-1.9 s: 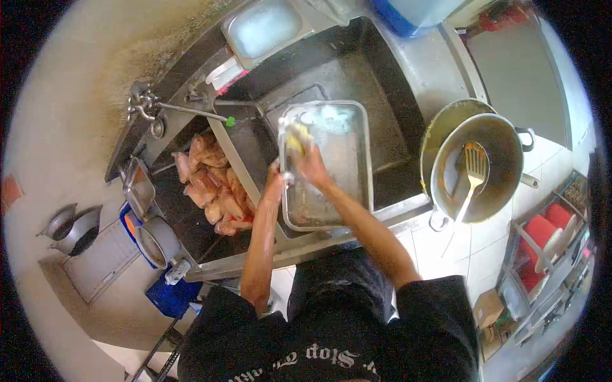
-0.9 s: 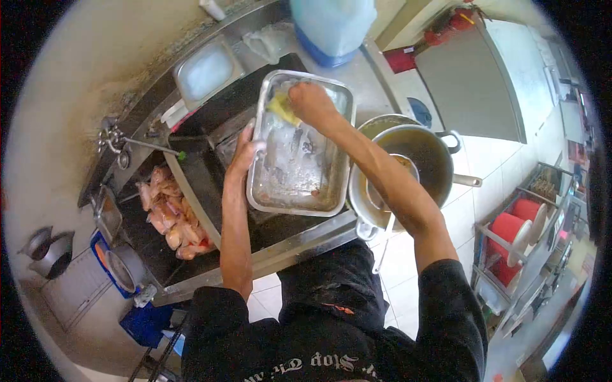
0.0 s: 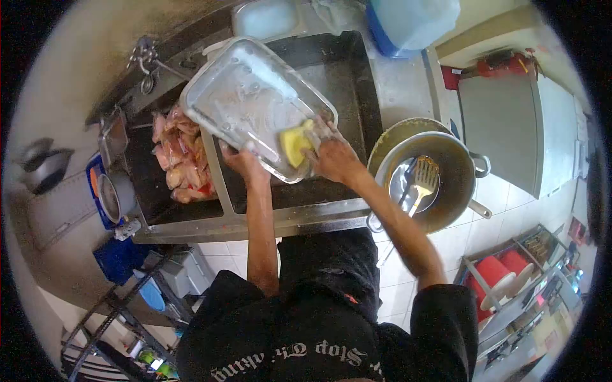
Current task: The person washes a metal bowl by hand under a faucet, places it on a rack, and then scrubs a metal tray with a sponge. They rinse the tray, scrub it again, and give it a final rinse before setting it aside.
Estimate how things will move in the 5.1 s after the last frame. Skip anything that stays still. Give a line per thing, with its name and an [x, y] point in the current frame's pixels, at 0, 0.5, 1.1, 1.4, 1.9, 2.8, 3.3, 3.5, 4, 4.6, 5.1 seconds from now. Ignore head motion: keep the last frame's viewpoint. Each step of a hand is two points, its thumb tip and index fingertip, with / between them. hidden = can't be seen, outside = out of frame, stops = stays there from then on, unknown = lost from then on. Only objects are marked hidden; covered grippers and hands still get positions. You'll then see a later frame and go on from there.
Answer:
deep rectangular metal tray: [259, 108] [248, 134] [252, 140] [254, 129] [277, 135] [245, 164] [246, 152] [254, 150] [247, 158] [242, 167] [247, 169]
yellow sponge: [296, 143] [291, 144] [282, 131] [296, 146] [302, 97] [244, 19] stops
red and grey scouring pad: hidden [223, 34] [223, 34] [223, 34] [226, 30] [230, 24] [251, 8] [253, 16] [258, 33] stops
left hand: [253, 137]/[232, 123] [249, 167]/[235, 153] [247, 168]/[238, 155] [249, 154]/[240, 140] [263, 155]/[255, 143] [233, 173]/[232, 164] [230, 159]/[230, 152] [237, 156]/[237, 150] [232, 165]/[232, 158] [226, 168]/[227, 163] [231, 172]/[231, 165]
right hand: [301, 165]/[300, 150] [296, 162]/[299, 160] [296, 135]/[298, 130] [307, 139]/[309, 134] [313, 100]/[318, 92] [227, 27]/[230, 24] [231, 17]/[234, 8] [211, 32]/[211, 20] [143, 57]/[151, 52] [138, 55]/[147, 51] [141, 60]/[147, 49]

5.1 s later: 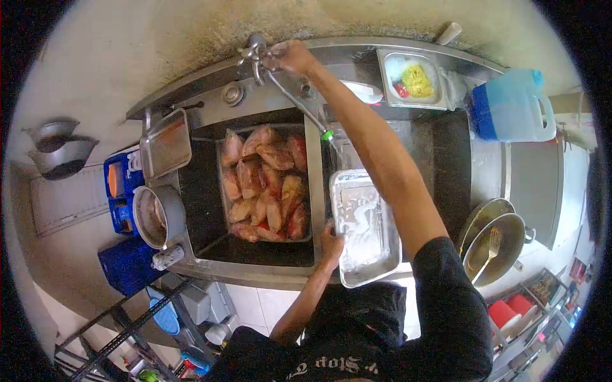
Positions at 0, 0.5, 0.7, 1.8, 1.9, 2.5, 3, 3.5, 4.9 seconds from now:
deep rectangular metal tray: [364, 227] [359, 226] [357, 225] [390, 207] [396, 206] [373, 190] stops
red and grey scouring pad: [401, 90] [401, 90] [402, 88] [394, 184] [396, 188] [366, 178] [375, 172] [366, 164] [376, 164]
left hand: [346, 227]/[343, 219] [340, 227]/[339, 219] [338, 225]/[336, 218] [371, 205]/[371, 192] [375, 205]/[375, 189] [355, 183]/[342, 173] [351, 174]/[339, 167] [352, 167]/[341, 158] [349, 180]/[339, 169]
right hand: [261, 63]/[265, 52] [355, 52]/[362, 44] [400, 80]/[405, 73] [398, 184]/[395, 179] [402, 188]/[397, 181] [369, 177]/[370, 170] [379, 171]/[382, 165] [372, 171]/[373, 162] [368, 172]/[370, 163]

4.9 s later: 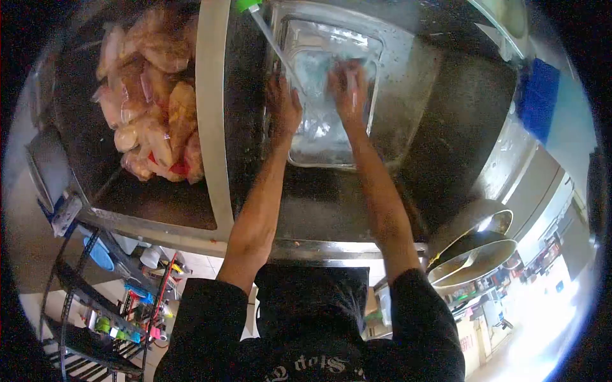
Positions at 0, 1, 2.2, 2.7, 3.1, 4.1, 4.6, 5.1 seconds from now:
deep rectangular metal tray: [329, 109] [332, 107] [323, 104] [320, 103] [327, 101] [335, 84] stops
red and grey scouring pad: [344, 74] [312, 65] [297, 109] [306, 78] [306, 110] [325, 32] [312, 57] [304, 91]
left hand: [294, 90]/[280, 71] [288, 79]/[279, 65] [310, 54]/[317, 41] [307, 48]/[306, 40] [327, 44]/[325, 36] [283, 117]/[275, 100] [287, 115]/[279, 98] [291, 107]/[281, 88]
right hand: [328, 84]/[336, 71] [302, 69]/[305, 59] [293, 97]/[296, 79] [295, 81]/[305, 64] [290, 101]/[300, 82] [313, 44]/[316, 31] [311, 57]/[309, 43] [308, 77]/[311, 65]

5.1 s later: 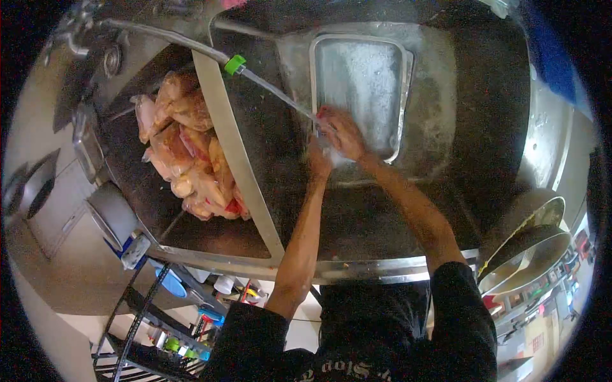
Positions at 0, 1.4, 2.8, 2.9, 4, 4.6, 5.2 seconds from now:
deep rectangular metal tray: [360, 99] [360, 92] [365, 89] [366, 89] [366, 89] [367, 84] [366, 84]
red and grey scouring pad: [327, 118] [348, 133] [338, 149] [338, 127] [391, 141] [383, 138] [404, 128]
left hand: [324, 135]/[309, 119] [323, 59]/[316, 53] [327, 67]/[319, 59] [325, 63]/[318, 56] [325, 61]/[318, 58] [326, 61]/[314, 53] [328, 62]/[314, 53]
right hand: [327, 104]/[325, 92] [334, 131]/[334, 120] [341, 153]/[339, 136] [338, 145]/[337, 127] [375, 154]/[371, 142] [354, 153]/[346, 140] [394, 141]/[383, 133]

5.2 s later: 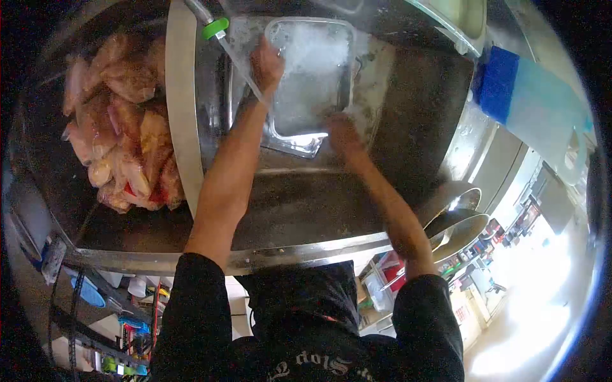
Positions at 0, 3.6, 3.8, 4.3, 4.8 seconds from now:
deep rectangular metal tray: [309, 77] [297, 87] [310, 87] stops
red and grey scouring pad: [335, 122] [266, 70] [271, 66] [293, 71] [314, 65]
left hand: [277, 50]/[268, 38] [270, 109]/[258, 95] [274, 110]/[251, 101] [272, 108]/[262, 105] [256, 93]/[247, 80]
right hand: [323, 133]/[313, 125] [266, 72]/[264, 60] [275, 80]/[272, 65] [278, 83]/[282, 68] [297, 79]/[294, 65]

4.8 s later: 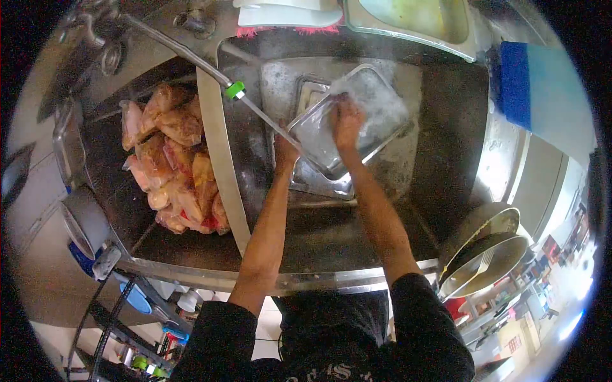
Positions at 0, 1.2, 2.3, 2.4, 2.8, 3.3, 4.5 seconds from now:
deep rectangular metal tray: [348, 122] [352, 126] [347, 122] [348, 124] [344, 130] [344, 134] [343, 138]
red and grey scouring pad: [341, 102] [311, 152] [355, 146] [368, 122] [338, 104] [305, 118] [311, 126]
left hand: [295, 132]/[286, 121] [298, 130]/[303, 139] [294, 142]/[289, 136] [301, 152]/[295, 144] [312, 109]/[298, 96] [299, 141]/[292, 125] [314, 153]/[298, 139]
right hand: [328, 117]/[323, 104] [307, 155]/[305, 143] [346, 149]/[348, 136] [351, 126]/[357, 116] [334, 114]/[336, 104] [298, 121]/[301, 112] [317, 118]/[315, 106]

